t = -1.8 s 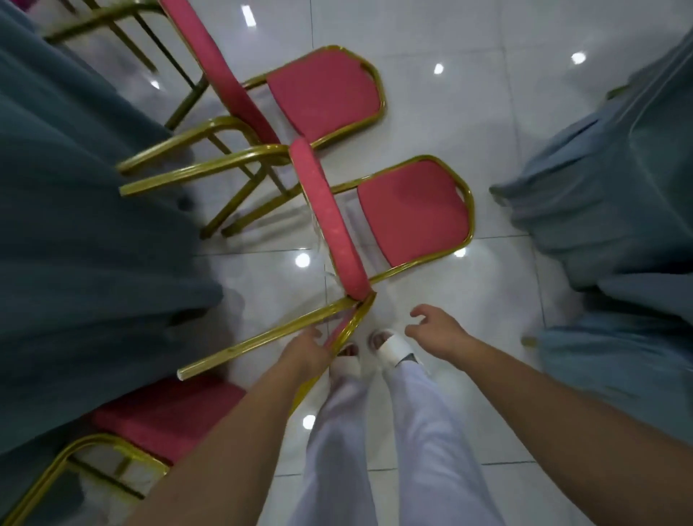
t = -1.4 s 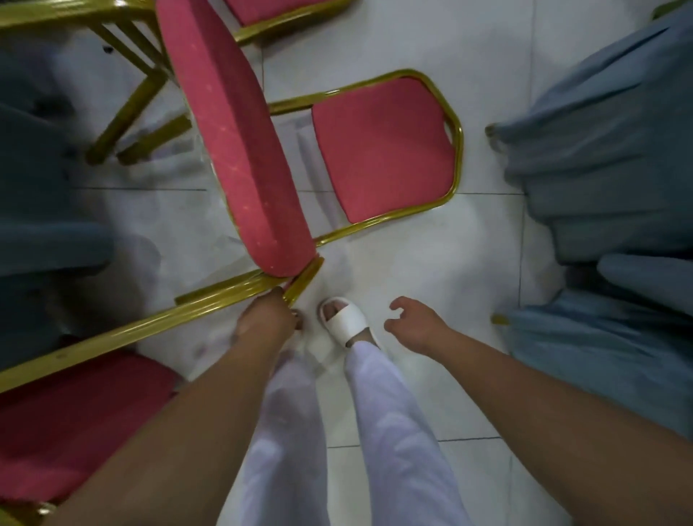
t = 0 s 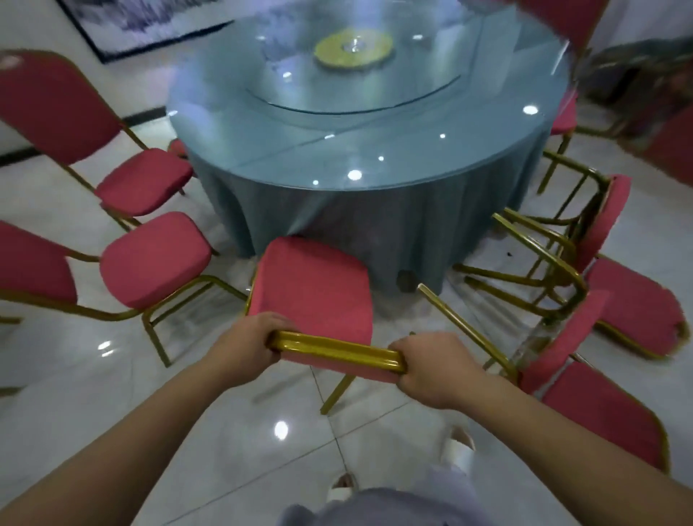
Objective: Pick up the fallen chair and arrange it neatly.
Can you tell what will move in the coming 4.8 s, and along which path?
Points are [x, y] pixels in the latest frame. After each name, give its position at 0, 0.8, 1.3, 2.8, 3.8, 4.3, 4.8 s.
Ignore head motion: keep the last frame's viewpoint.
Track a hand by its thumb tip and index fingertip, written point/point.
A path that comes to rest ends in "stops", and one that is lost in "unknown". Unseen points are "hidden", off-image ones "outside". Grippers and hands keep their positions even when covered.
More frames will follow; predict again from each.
red chair with gold frame: [314, 314] [297, 316] stops
red chair with gold frame: [563, 363] [563, 363] [563, 363] [563, 363] [573, 431] [582, 379] [603, 315]
left hand: [276, 354]/[300, 336] [288, 358]/[293, 312] [636, 451]/[660, 414] outside [641, 412]/[623, 402] outside outside
right hand: [391, 372]/[395, 372] [341, 372]/[349, 336] outside outside [647, 495]/[642, 504] outside outside

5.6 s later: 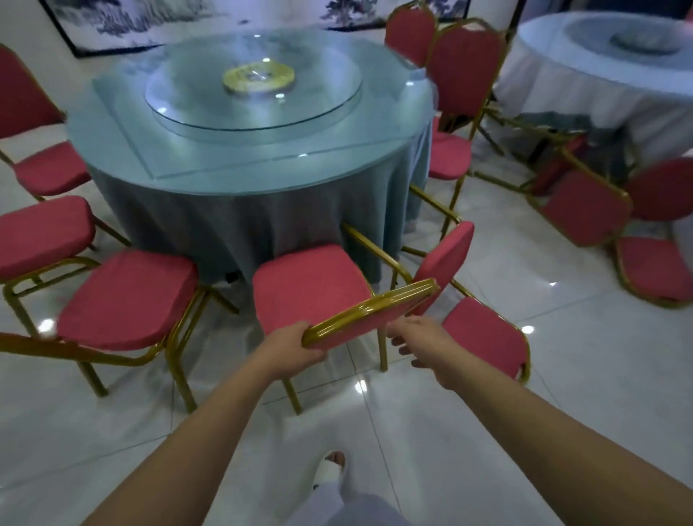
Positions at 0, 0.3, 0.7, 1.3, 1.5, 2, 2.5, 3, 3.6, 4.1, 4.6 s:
red chair with gold frame: [330, 304] [318, 288] [339, 279] stops
left hand: [330, 353]/[321, 341] [365, 289]/[360, 255] [501, 310]/[506, 285] [656, 305]/[659, 294] outside outside [690, 189]/[679, 186] [613, 171]/[605, 169] [522, 180]/[522, 179] [530, 191]/[530, 191] [483, 230]/[480, 229]
right hand: [388, 324]/[386, 332] [438, 328]/[432, 329] [555, 337]/[559, 328] outside outside outside outside [651, 131]/[644, 132] [543, 119]/[535, 122] [489, 150]/[478, 159] [469, 232]/[436, 236]

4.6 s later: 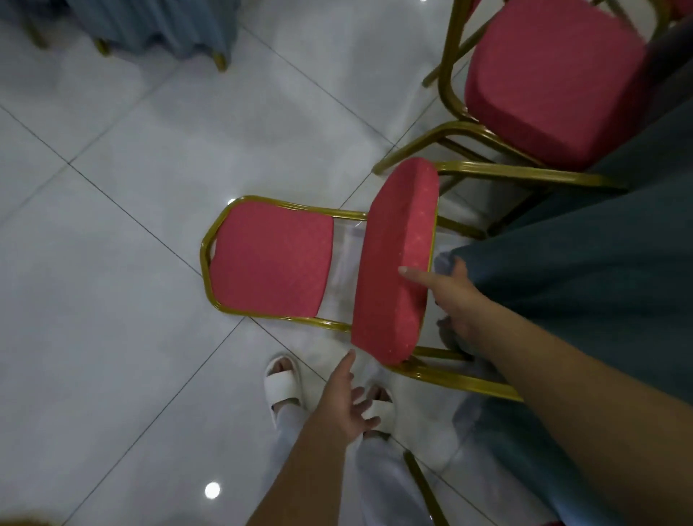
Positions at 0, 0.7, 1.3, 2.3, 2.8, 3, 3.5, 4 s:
red chair with gold frame: [368, 266] [327, 267] [260, 228] [487, 276] stops
left hand: [359, 351]/[364, 374] [311, 332]/[332, 342] [276, 328]/[287, 332] outside unknown
right hand: [394, 268]/[447, 253] [313, 284]/[328, 266] [360, 286]/[355, 268] outside unknown

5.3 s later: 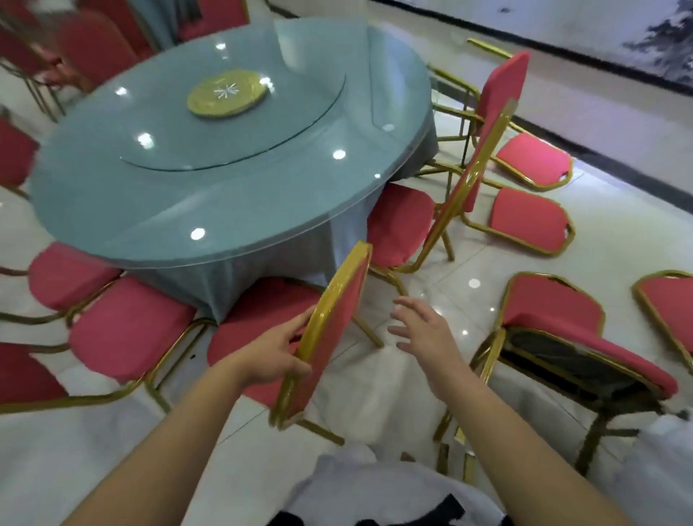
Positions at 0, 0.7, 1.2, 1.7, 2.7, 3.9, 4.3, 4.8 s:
red chair with gold frame: [292, 342] [311, 329] hidden hidden hidden hidden hidden hidden
left hand: [309, 375]/[324, 303] [407, 260]/[403, 218] [491, 143]/[481, 116] [532, 104]/[518, 82] [580, 73]/[577, 72] [597, 39]/[591, 39] [633, 59]/[620, 65] [644, 154]/[637, 169]
right hand: [396, 305]/[390, 300] [464, 280]/[463, 272] [523, 193]/[529, 190] [541, 134]/[544, 130] [623, 52]/[618, 55] [652, 3]/[643, 6] [630, 23]/[624, 28] [630, 95]/[624, 100]

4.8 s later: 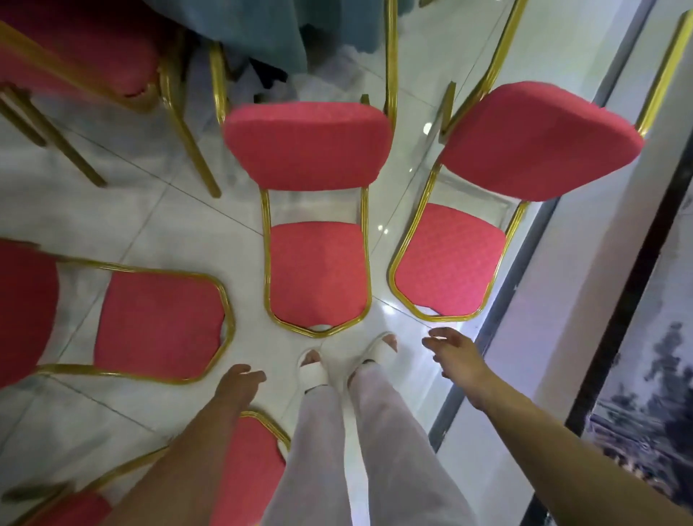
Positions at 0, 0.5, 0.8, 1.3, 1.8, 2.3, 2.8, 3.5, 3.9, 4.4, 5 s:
red chair with gold frame: [314, 195] [314, 195] [317, 255] [327, 244] [363, 206] [358, 136] [311, 4] [260, 67] stops
red chair with gold frame: [498, 184] [498, 184] [498, 184] [498, 184] [498, 184] [498, 184] [498, 184] [498, 184] [498, 184] [498, 184] [468, 220]
left hand: [266, 379]/[254, 374] [280, 314]/[270, 316] [278, 300]/[277, 301] [273, 332]/[274, 337] [267, 389]/[268, 397] [249, 274]/[246, 261] outside [485, 107]/[504, 109] [430, 232]/[434, 232] [433, 275]/[436, 273] [408, 250]/[396, 255]
right hand: [422, 340]/[424, 334] [364, 306]/[377, 303] [355, 292]/[362, 294] [382, 321]/[384, 321] [491, 328]/[487, 310] [516, 203]/[512, 181] outside [593, 253]/[568, 254] [673, 337]/[660, 339] [541, 330]/[535, 331] [477, 293]/[490, 304]

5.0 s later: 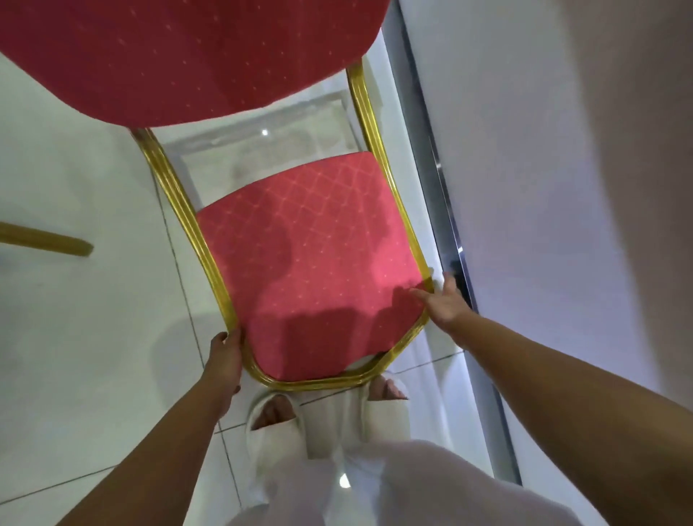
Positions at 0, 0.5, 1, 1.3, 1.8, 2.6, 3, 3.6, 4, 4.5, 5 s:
red chair with gold frame: [287, 184] [277, 177] outside hidden hidden hidden outside outside outside hidden hidden
left hand: [239, 320]/[239, 331] [216, 329]/[232, 339] unknown
right hand: [405, 287]/[438, 274] [403, 281]/[410, 289] unknown

